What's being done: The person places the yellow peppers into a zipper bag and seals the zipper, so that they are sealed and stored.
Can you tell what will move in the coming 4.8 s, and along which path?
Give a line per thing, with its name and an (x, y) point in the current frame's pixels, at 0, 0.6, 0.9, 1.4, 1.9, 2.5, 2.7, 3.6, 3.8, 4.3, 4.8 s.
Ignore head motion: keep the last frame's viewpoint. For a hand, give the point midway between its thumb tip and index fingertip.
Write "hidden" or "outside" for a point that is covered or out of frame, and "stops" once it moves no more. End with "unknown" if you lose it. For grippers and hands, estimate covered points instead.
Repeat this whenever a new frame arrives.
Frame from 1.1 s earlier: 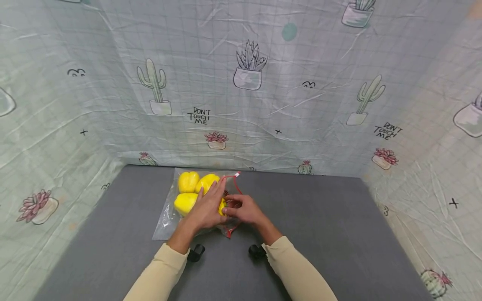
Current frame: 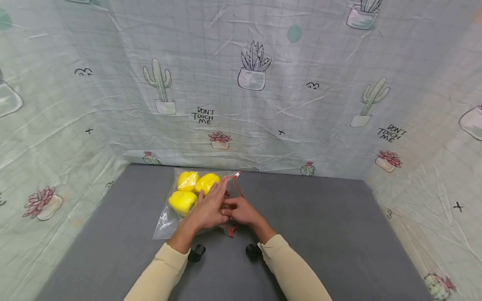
left hand: (225, 198) (229, 196) (233, 195) (237, 190) (236, 168) stops
right hand: (218, 209) (233, 193) (241, 181) (236, 175) (238, 177) (236, 171) (236, 169) (238, 169) (238, 171) (239, 173) (239, 176)

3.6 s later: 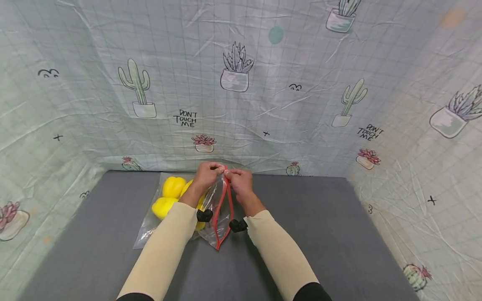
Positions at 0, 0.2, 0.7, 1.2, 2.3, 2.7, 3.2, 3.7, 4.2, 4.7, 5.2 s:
right hand: (223, 172) (223, 174) (224, 177) (225, 179) (225, 187) (226, 191) (226, 194) (226, 198) (227, 204) (228, 210) (228, 215)

